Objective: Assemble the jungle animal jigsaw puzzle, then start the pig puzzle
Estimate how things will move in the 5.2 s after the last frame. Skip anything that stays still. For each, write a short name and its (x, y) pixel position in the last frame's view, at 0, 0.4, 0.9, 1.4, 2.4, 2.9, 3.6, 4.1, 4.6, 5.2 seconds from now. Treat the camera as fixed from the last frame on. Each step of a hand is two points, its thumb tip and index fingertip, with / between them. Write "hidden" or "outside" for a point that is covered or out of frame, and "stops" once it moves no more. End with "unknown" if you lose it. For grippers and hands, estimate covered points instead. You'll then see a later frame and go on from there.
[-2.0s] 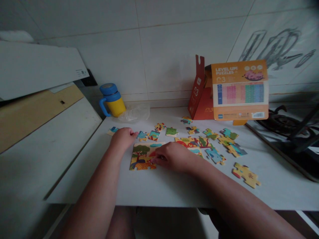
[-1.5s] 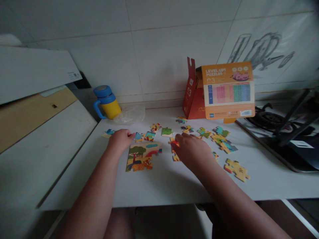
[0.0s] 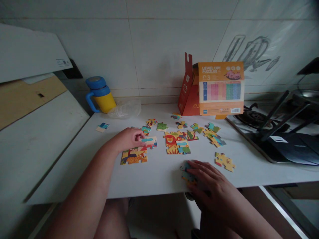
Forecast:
blue elephant puzzle piece: (188, 174) (185, 179) (186, 181) (167, 155) (144, 160) (145, 160) (149, 159) (156, 156) stops
cream and blue edge puzzle piece: (103, 127) (103, 127) (103, 127) (103, 127) (103, 127) (103, 127) (103, 127) (103, 127) (103, 127) (112, 127)
left hand: (146, 145)/(144, 141) (146, 149)/(143, 144) (148, 150)/(147, 140) (144, 151)/(144, 144) (141, 148)/(144, 144) (140, 149)/(144, 144) (142, 149)/(144, 144) (143, 149)/(144, 144) (140, 142)/(139, 141) (112, 131)/(114, 128)
right hand: (194, 184)/(187, 171) (193, 189)/(185, 181) (196, 187)/(191, 178) (174, 161)/(170, 154) (153, 169)/(151, 168) (154, 169)/(149, 164) (158, 167)/(155, 154) (164, 164)/(162, 154) (164, 162)/(163, 155) (166, 161)/(164, 153)

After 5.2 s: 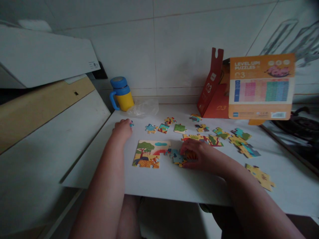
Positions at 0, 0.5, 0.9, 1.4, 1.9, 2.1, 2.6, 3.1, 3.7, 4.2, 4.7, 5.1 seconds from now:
blue elephant puzzle piece: (177, 157) (175, 157) (177, 157) (185, 143) hidden hidden hidden hidden (189, 142) (191, 140) (184, 143) (185, 143)
cream and blue edge puzzle piece: (131, 124) (133, 124) (132, 124) (152, 128) (174, 145) (175, 146) (176, 147) (172, 146) (169, 142) stops
left hand: (130, 128)/(131, 125) (135, 125)/(126, 125) (135, 127)/(130, 126) (153, 123)/(150, 126) (171, 141)/(170, 141) (171, 142)/(171, 140) (168, 155)/(170, 142) (165, 153)/(167, 144) (166, 152)/(168, 145) (159, 140)/(159, 138) stops
right hand: (184, 165)/(182, 156) (183, 165)/(182, 156) (184, 165)/(181, 156) (190, 150)/(190, 143) (181, 142)/(179, 135) (181, 142)/(180, 141) (184, 142)/(181, 141) (178, 144)/(178, 142) (190, 136)/(189, 137) (189, 145)/(191, 133) (185, 150)/(185, 137) (186, 149)/(186, 140)

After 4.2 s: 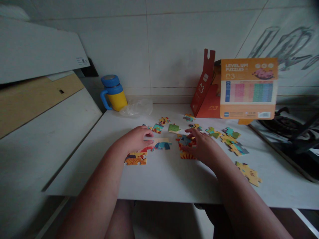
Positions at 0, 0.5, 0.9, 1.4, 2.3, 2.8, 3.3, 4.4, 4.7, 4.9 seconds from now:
blue elephant puzzle piece: (185, 141) (178, 143) (179, 144) (179, 145) (178, 145) (180, 145) (185, 139) stops
green, blue and cream puzzle piece: hidden hidden hidden hidden hidden hidden hidden (200, 156) (185, 151) (177, 149)
left hand: (153, 141)/(153, 139) (154, 143)/(154, 141) (154, 143)/(154, 141) (154, 143)/(153, 140) (158, 152)/(158, 140) (155, 150)/(156, 142) (154, 143)/(155, 143) (157, 153)/(156, 142) (156, 151)/(157, 142) (154, 151)/(156, 142)
right hand: (183, 146)/(185, 133) (179, 151)/(179, 137) (180, 150)/(180, 140) (181, 152)/(180, 140) (184, 154)/(179, 139) (187, 153)/(180, 138) (188, 147)/(187, 135) (193, 145)/(197, 142) (185, 142)/(191, 141) (180, 139)/(186, 139)

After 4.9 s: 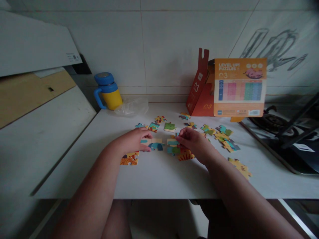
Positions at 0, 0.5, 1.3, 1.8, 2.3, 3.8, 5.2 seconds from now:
green, blue and cream puzzle piece: (173, 147) (167, 147) (166, 147) (165, 145) (164, 138) stops
blue and yellow elephant puzzle piece: (140, 125) (140, 125) (140, 125) (140, 125) (140, 125) (140, 125) (143, 134)
left hand: (150, 150)/(152, 141) (148, 152)/(150, 142) (148, 152)/(150, 142) (146, 150)/(148, 141) (146, 145)/(148, 139) (143, 127)/(133, 125) (149, 132)/(147, 127)
right hand: (175, 137)/(182, 137) (172, 140)/(174, 139) (166, 151)/(163, 146) (167, 152)/(164, 143) (176, 139)/(176, 134) (176, 140)/(179, 136) (176, 140)/(179, 136)

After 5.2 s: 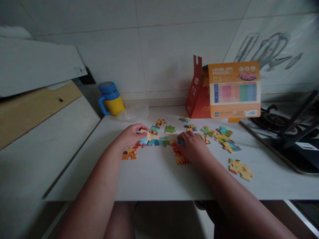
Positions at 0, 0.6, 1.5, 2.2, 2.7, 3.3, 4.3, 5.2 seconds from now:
blue and yellow elephant puzzle piece: (144, 137) (145, 154) (144, 155) (147, 154) (147, 142) (152, 140) (145, 150) (145, 148)
left hand: (149, 136)/(148, 131) (147, 151)/(149, 148) (144, 158)/(144, 148) (146, 165)/(150, 151) (153, 138)/(149, 132) (152, 143)/(152, 133) (140, 149)/(139, 145) (140, 147)/(138, 145)
right hand: (177, 143)/(179, 139) (177, 143)/(179, 139) (177, 143)/(179, 139) (177, 143)/(179, 139) (174, 142)/(176, 138) (154, 142)/(158, 147) (147, 154)/(149, 148) (148, 147)/(152, 144)

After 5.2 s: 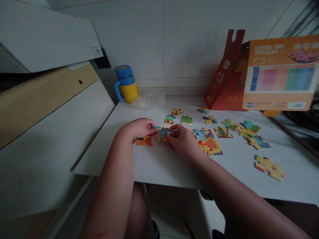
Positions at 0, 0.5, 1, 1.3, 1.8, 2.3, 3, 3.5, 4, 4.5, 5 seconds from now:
blue and yellow elephant puzzle piece: (162, 135) (170, 134) (169, 140) stops
left hand: (155, 134)/(154, 132) (154, 133)/(153, 131) (154, 133)/(153, 131) (156, 133)/(154, 131) (154, 132)/(154, 131) (153, 131)/(154, 131) (152, 130)/(152, 130) (151, 126)/(149, 127) (145, 123)/(137, 124) (148, 121)/(141, 122) (166, 124)/(164, 125)
right hand: (165, 134)/(169, 132) (175, 135)/(176, 129) (175, 141)/(176, 136) (176, 138)/(177, 137) (173, 140)/(170, 137) (160, 156)/(161, 156) (201, 140)/(201, 131) (202, 142)/(201, 133) (202, 142)/(201, 131) (200, 143)/(200, 131) (197, 143)/(191, 132)

